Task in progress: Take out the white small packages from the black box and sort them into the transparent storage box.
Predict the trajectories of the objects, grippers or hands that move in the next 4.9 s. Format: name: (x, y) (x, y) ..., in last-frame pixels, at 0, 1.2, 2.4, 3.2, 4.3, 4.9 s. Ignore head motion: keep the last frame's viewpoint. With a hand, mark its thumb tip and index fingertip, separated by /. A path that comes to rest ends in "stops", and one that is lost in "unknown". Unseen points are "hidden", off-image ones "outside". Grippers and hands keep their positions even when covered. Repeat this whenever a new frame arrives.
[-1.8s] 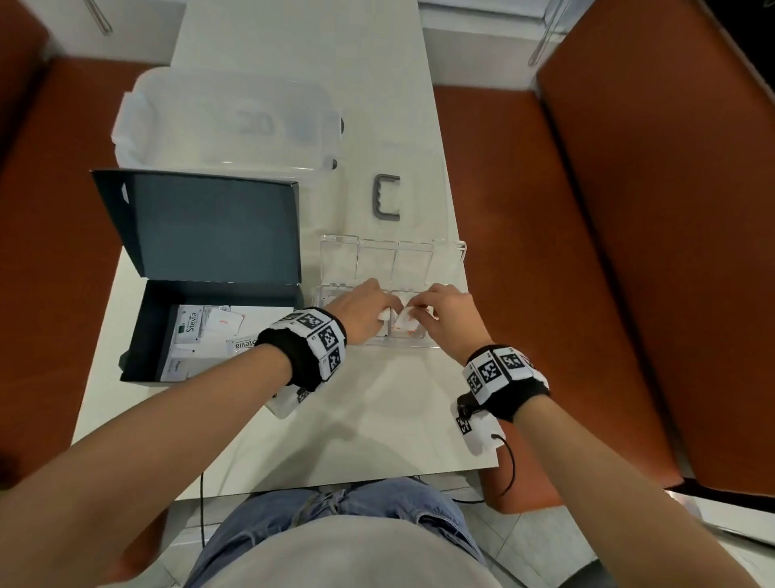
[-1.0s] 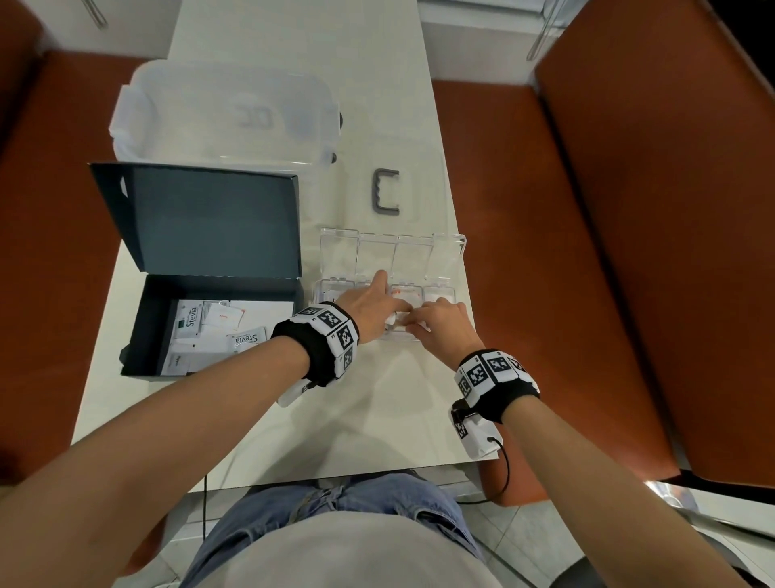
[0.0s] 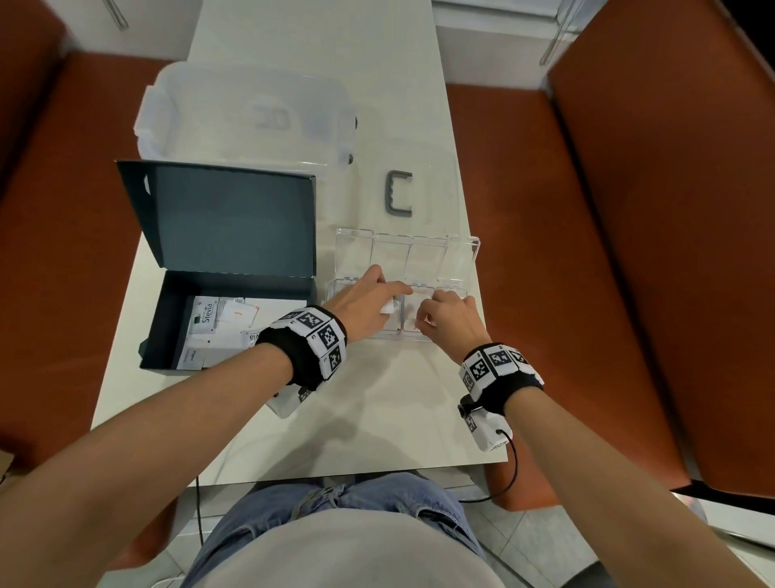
white and green Stevia packet: hidden (399, 271) (385, 267) (364, 271) (350, 306) (349, 309)
white and green Stevia packet: hidden (372, 267) (345, 261) (302, 250) (292, 255) (297, 263)
white packet with red print: hidden (356, 304) hidden hidden hidden (296, 293)
left hand: (382, 310)/(411, 286) (395, 280)/(409, 274) (377, 272)/(378, 266) (326, 253)/(331, 258) (316, 251)/(325, 261) (292, 222)/(336, 253)
right hand: (418, 316)/(421, 315) (405, 271)/(406, 248) (393, 265)/(403, 243) (371, 257)/(372, 253) (343, 302)/(333, 282) (344, 297)/(343, 281)

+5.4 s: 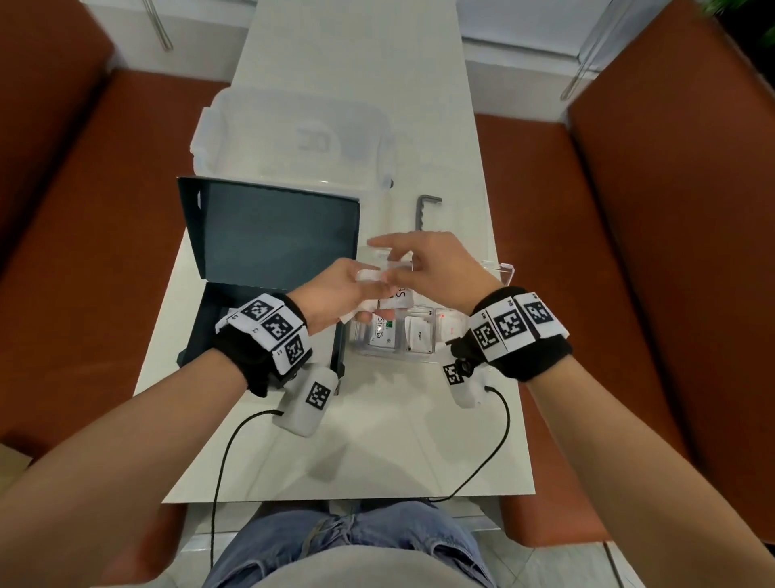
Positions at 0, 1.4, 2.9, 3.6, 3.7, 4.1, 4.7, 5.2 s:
white and green Stevia packet: (394, 291) (381, 328) stops
white packet with red print: hidden hidden (427, 271) (423, 283) (429, 281) (442, 268) (428, 271) (456, 302)
white packet with red print: hidden hidden (379, 290) (405, 283) (405, 281) (409, 277) (425, 278) (455, 305)
left hand: (397, 284)/(402, 290) (379, 331)/(381, 316) (393, 271)/(404, 259) (413, 259)/(425, 271) (411, 257)/(421, 267) (408, 258)/(419, 265) (426, 266)/(432, 272) (455, 301)/(457, 288)
right hand: (386, 270)/(371, 244) (397, 314)/(401, 311) (442, 257)/(439, 256) (430, 271)/(427, 267) (439, 268)/(434, 264) (456, 276)/(449, 262) (432, 275)/(440, 284) (461, 300)/(460, 296)

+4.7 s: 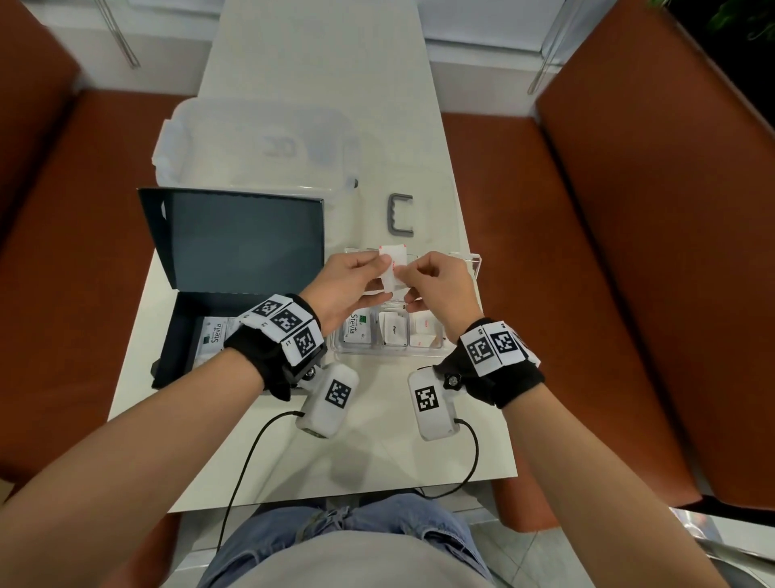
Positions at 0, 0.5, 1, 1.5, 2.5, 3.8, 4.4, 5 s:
white packet with red print: (394, 264) (425, 293) (427, 324) stops
white packet with red print: (390, 272) (423, 297) (425, 325) (423, 325) hidden hidden hidden hidden
left hand: (389, 259)/(398, 265) (422, 292)/(425, 280) (417, 333)/(416, 332) (416, 328)/(416, 330) (375, 294)/(382, 291) (217, 363)/(222, 312) (216, 347)/(228, 330) (207, 358)/(219, 333)
right hand: (397, 268)/(405, 277) (428, 290)/(427, 287) (438, 332)/(436, 329) (428, 343)/(424, 340) (431, 245)/(414, 245) (272, 381)/(241, 330) (274, 368)/(259, 337) (274, 369)/(262, 334)

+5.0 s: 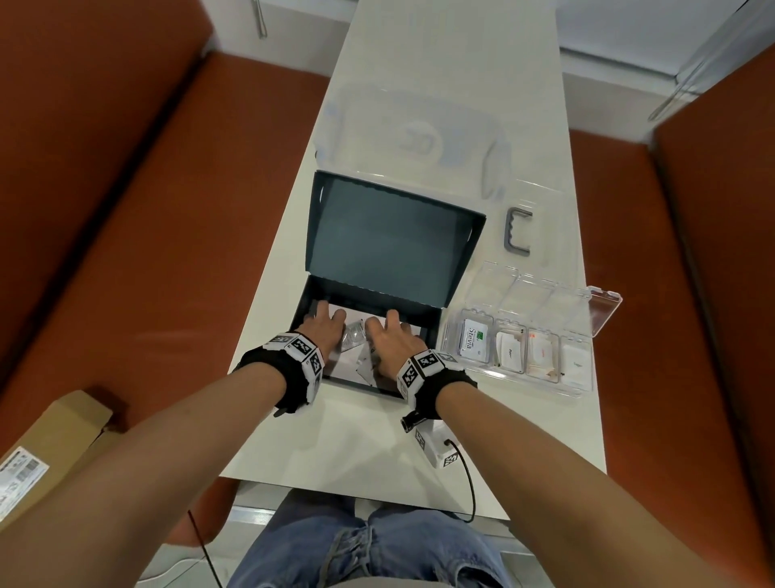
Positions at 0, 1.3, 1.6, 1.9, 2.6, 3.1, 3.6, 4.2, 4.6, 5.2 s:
white and green Stevia packet: hidden (504, 261) (516, 277) (515, 274) (491, 339) (489, 348) (489, 348) (489, 348) hidden hidden
white and green Stevia packet: hidden (544, 276) (553, 279) (554, 286) (558, 326) (549, 328) (532, 336) (506, 329) (490, 345) (490, 353)
small white packet: hidden (545, 275) (556, 279) (557, 284) (561, 323) (551, 330) (541, 336) (543, 336) (549, 352) (544, 343)
left hand: (323, 341)/(333, 318) (487, 261)/(496, 259) (483, 273)/(500, 278) (496, 282)/(492, 242) (473, 312)/(480, 318) (540, 297)/(528, 309) (528, 318)/(542, 306) (493, 301)/(513, 310) (493, 327)/(489, 324) (530, 319)/(524, 319)
right hand: (381, 365)/(372, 327) (539, 279)/(533, 270) (550, 284)/(542, 274) (550, 288)/(542, 279) (555, 326)/(549, 321) (547, 334)/(541, 328) (558, 330)/(538, 315) (555, 333)/(542, 323) (561, 349)/(546, 337) (553, 348)/(546, 330)

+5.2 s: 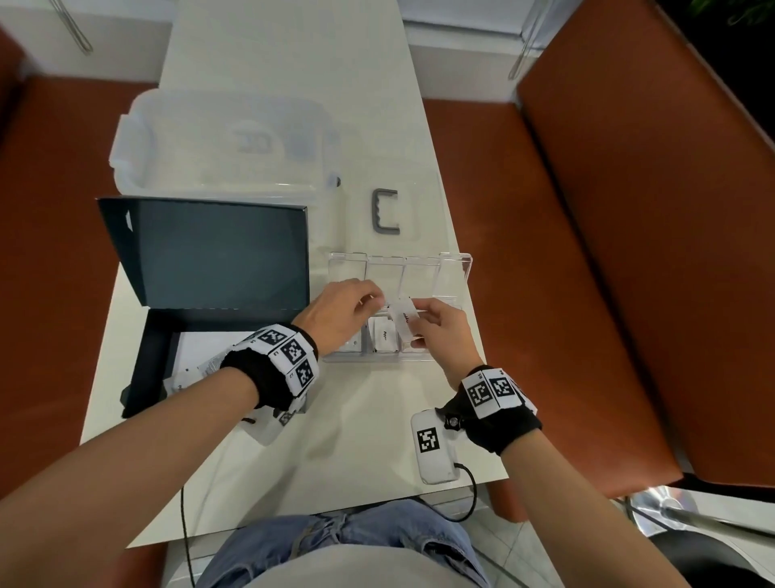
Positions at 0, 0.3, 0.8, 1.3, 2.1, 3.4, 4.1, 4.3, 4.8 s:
small white packet: (404, 319) (398, 305) (399, 324) (395, 306) (387, 333) (390, 325) (385, 332) stops
left hand: (382, 299)/(382, 301) (399, 301)/(395, 305) (378, 325)/(374, 311) (382, 300)/(385, 293) (383, 321)/(378, 321) (381, 306)/(389, 303) (187, 361)/(195, 350) (193, 379)/(200, 350) (183, 380)/(197, 358)
right hand: (413, 322)/(404, 306) (401, 299)/(404, 286) (407, 308)/(402, 305) (410, 305)/(408, 294) (394, 335)/(388, 326) (399, 312)/(385, 310) (238, 354)/(231, 350) (253, 376)/(223, 351) (239, 383)/(236, 373)

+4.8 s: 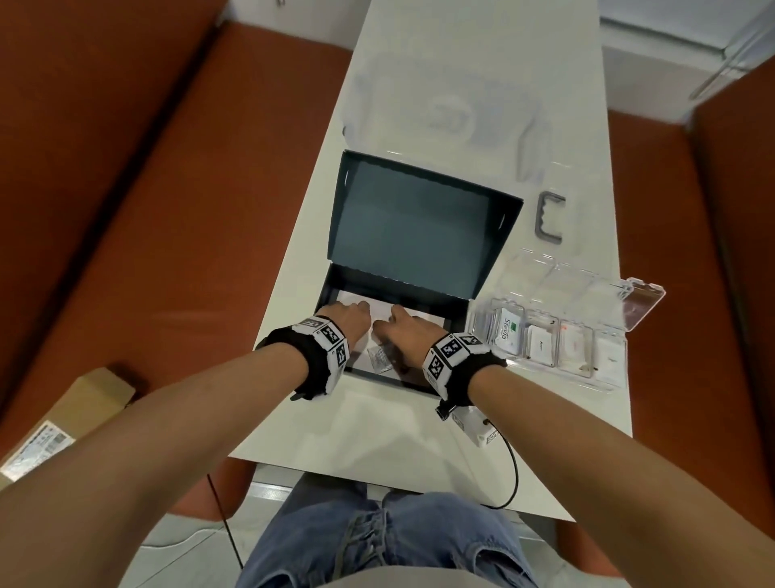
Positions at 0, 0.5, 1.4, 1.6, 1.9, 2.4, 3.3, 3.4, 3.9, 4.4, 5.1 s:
white and green Stevia packet: (378, 355) (378, 355) (395, 329) (436, 290) (515, 284) (591, 288) (524, 315) (527, 311) (539, 292) (525, 324) (514, 331)
small white packet: hidden hidden (362, 276) (389, 271) (445, 273) (552, 277) (507, 281) (498, 290) (507, 305) (492, 299) (496, 323)
left hand: (340, 330)/(351, 314) (335, 331)/(354, 310) (374, 258)/(363, 264) (391, 253)/(404, 252) (508, 267)/(492, 283) (583, 290)/(570, 290) (514, 282)/(506, 284) (503, 289)/(500, 286) (530, 287)/(523, 297) (521, 297)/(505, 292) (510, 330)/(503, 324)
right hand: (386, 349)/(384, 338) (410, 351)/(401, 331) (402, 344)/(402, 332) (433, 314)/(442, 295) (502, 303)/(513, 286) (621, 270)/(587, 284) (545, 311)/(539, 308) (547, 307)/(544, 303) (544, 309)/(547, 292) (530, 310)/(530, 300) (516, 310)/(514, 309)

